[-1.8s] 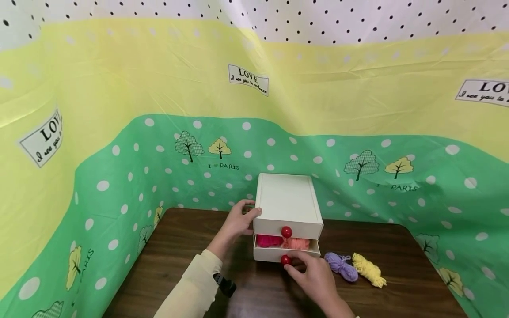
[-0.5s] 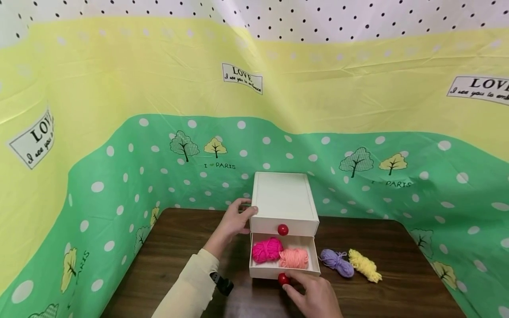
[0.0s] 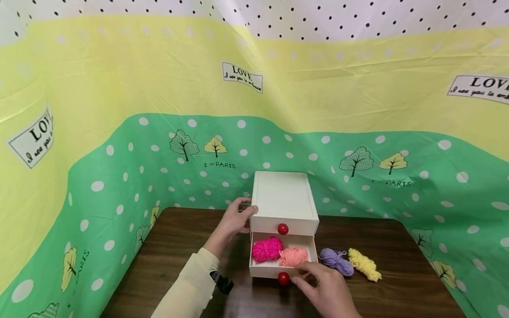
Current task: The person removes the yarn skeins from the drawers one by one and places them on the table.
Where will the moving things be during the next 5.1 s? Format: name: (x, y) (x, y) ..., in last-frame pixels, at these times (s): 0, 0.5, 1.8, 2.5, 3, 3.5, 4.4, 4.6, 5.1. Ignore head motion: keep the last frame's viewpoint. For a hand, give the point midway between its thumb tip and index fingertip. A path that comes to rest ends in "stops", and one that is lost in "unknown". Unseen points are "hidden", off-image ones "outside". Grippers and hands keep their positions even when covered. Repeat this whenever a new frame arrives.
peach yarn skein: (293, 256) (293, 256) (288, 259) (291, 255) (302, 248) (321, 246) (332, 268) (331, 274) (331, 277)
right hand: (301, 277) (302, 258) (296, 261) (300, 254) (314, 249) (333, 245) (343, 267) (342, 272) (341, 275)

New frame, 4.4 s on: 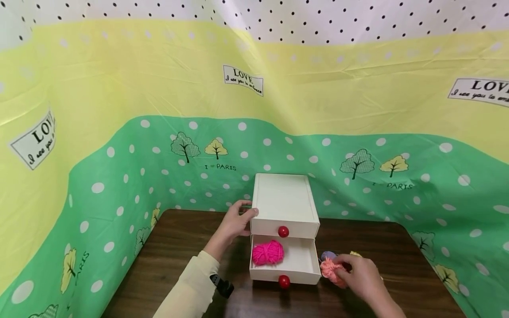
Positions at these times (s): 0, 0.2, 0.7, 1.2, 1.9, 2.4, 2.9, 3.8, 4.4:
peach yarn skein: (332, 271) (332, 277) (332, 280) stops
right hand: (344, 269) (343, 275) (342, 278) (343, 273) (325, 254) (302, 259) (288, 256) (286, 262) (285, 261)

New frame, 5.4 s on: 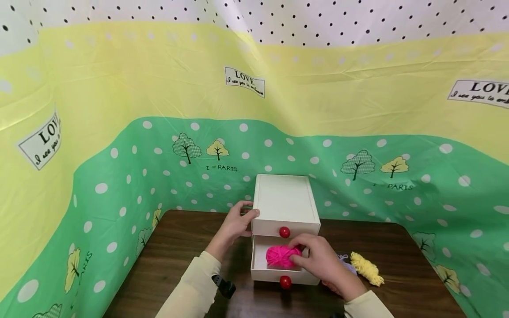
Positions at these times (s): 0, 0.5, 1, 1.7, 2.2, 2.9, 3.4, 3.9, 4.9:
hot pink yarn skein: (283, 256) (296, 252) (318, 250) (346, 255) (362, 272) (368, 287) stops
right hand: (297, 256) (311, 252) (335, 250) (364, 256) (381, 270) (386, 290) (385, 293) (388, 286) (350, 272)

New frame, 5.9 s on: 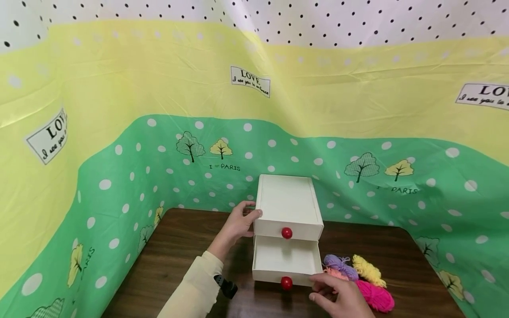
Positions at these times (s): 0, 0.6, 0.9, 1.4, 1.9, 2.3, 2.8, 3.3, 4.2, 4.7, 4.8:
white middle drawer with red knob: (287, 271) (287, 271) (286, 272) (285, 266) (286, 254) (286, 247) (286, 243) stops
right hand: (315, 291) (295, 293) (293, 290) (292, 280) (293, 266) (293, 257) (293, 251) (297, 259) (289, 263) stops

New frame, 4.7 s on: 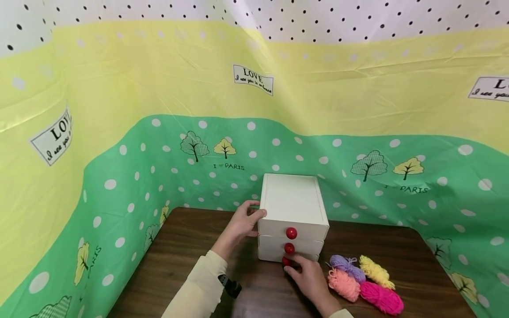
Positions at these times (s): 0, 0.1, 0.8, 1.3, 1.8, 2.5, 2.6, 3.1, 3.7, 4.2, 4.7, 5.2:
white bottom drawer with red knob: (287, 256) (287, 256) (287, 260) (287, 268) (288, 276) (289, 287) stops
dark red yarn skein: hidden hidden hidden (296, 261) (297, 267) (298, 279) (298, 279) (298, 279) (298, 279) (295, 280) stops
right hand: (293, 265) (293, 265) (294, 269) (292, 278) (292, 288) (293, 304) (292, 304) (296, 302) (306, 276) (301, 282) stops

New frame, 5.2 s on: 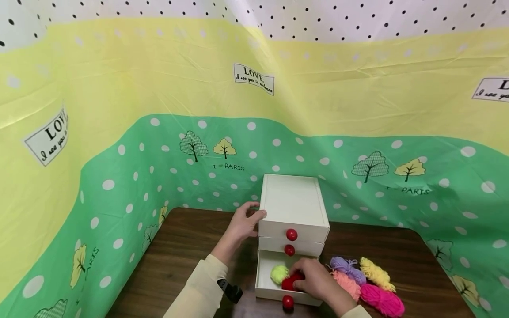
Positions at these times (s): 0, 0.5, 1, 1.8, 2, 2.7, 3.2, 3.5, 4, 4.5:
dark red yarn skein: (293, 282) (291, 281) (295, 280) (330, 278) (339, 281) (341, 302) (338, 306) (337, 304) (336, 305) hidden
right hand: (301, 284) (299, 281) (305, 277) (344, 277) (355, 280) (355, 300) (352, 305) (352, 305) (343, 286) (306, 279)

